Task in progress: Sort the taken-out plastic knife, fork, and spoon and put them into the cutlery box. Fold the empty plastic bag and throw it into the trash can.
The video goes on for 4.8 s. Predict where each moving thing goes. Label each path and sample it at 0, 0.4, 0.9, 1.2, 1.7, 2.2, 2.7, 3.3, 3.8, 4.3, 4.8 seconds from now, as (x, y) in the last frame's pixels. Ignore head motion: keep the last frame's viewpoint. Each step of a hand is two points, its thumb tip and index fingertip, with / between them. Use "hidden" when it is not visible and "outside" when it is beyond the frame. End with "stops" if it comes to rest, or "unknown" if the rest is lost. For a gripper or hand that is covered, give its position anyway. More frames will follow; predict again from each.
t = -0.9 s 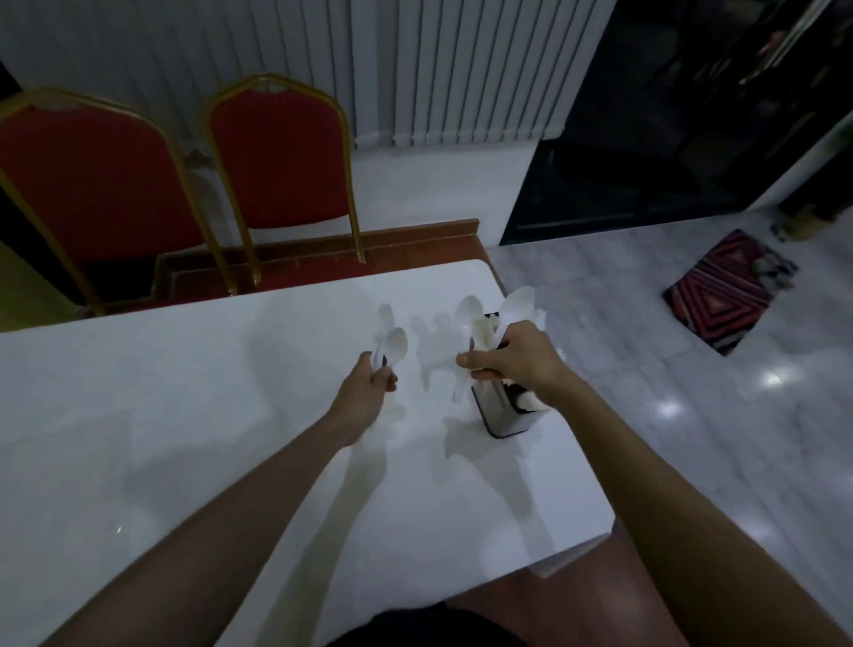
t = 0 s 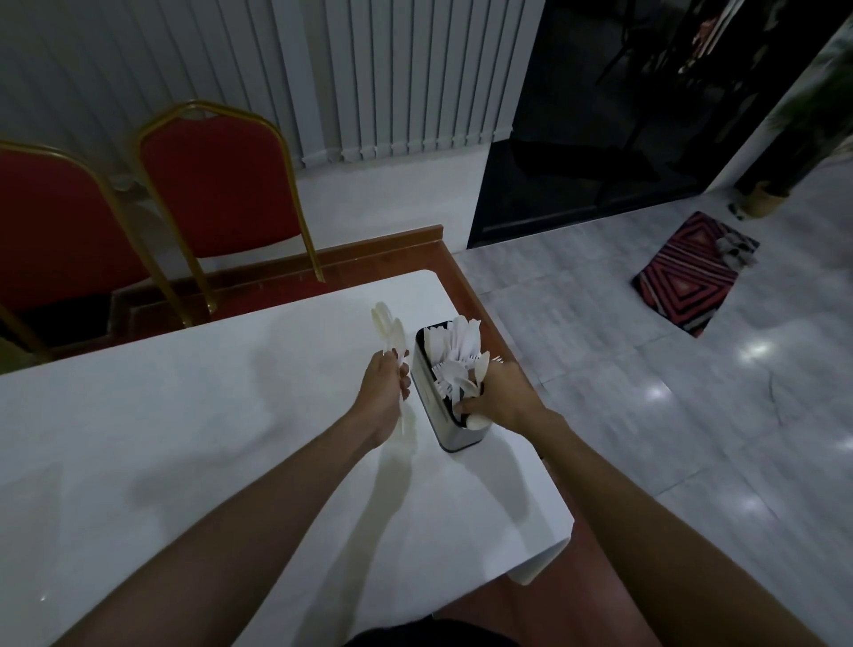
bunch of white plastic spoons: (393, 340) (403, 339) (416, 338) (435, 343) (429, 356) (456, 376) (471, 403) hidden hidden hidden hidden
metal cutlery box with black rim: (446, 394) (446, 394) (446, 394) (446, 394) (446, 394) (446, 394) (446, 394) (446, 394) (453, 386) (360, 358) (270, 356)
left hand: (392, 355)/(409, 358) (405, 351)/(418, 348) (433, 367)/(442, 358) (451, 369)/(457, 360) (452, 381)/(457, 375) (468, 391)/(458, 379) (468, 413)/(461, 405) (416, 415)/(425, 400) (400, 374)/(415, 330) (312, 369)/(306, 336) (228, 371)/(205, 361)
right hand: (455, 411)/(476, 398) (455, 420)/(463, 378) (455, 368)/(467, 361) (472, 340)/(469, 339) (520, 336)/(509, 336) (473, 381)/(469, 346) (476, 391)/(472, 381) (490, 417)/(508, 372) (439, 434)/(486, 409) (392, 383)/(406, 344) (308, 356)/(309, 329)

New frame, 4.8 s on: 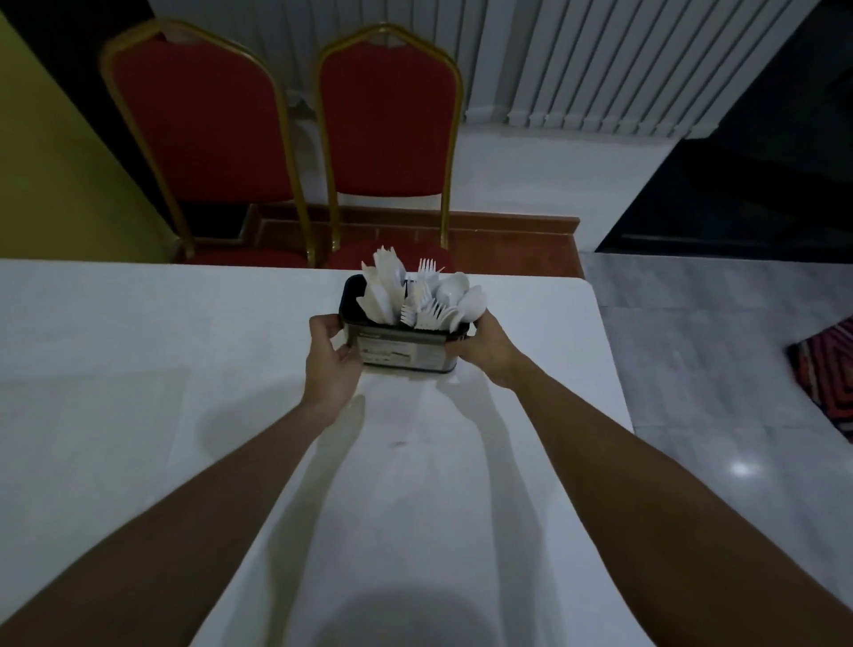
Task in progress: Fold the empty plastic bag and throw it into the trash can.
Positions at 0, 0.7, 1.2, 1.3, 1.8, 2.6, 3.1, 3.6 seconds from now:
clear plastic bag: (80, 460) (80, 460) (80, 460) (80, 460) (86, 450) (230, 477) (223, 478) (240, 483)
left hand: (366, 341)/(346, 323) (349, 369)/(328, 336) (133, 470)/(116, 441) (80, 499)/(64, 470) (49, 532)/(30, 503) (155, 509)/(174, 498) (112, 507)/(86, 506) (127, 536)/(111, 530)
right hand: (446, 350)/(451, 316) (440, 377)/(466, 361) (256, 452)/(276, 410) (209, 472)/(232, 428) (127, 470)/(172, 454) (213, 469)/(219, 471) (169, 485)/(150, 467) (201, 484)/(244, 463)

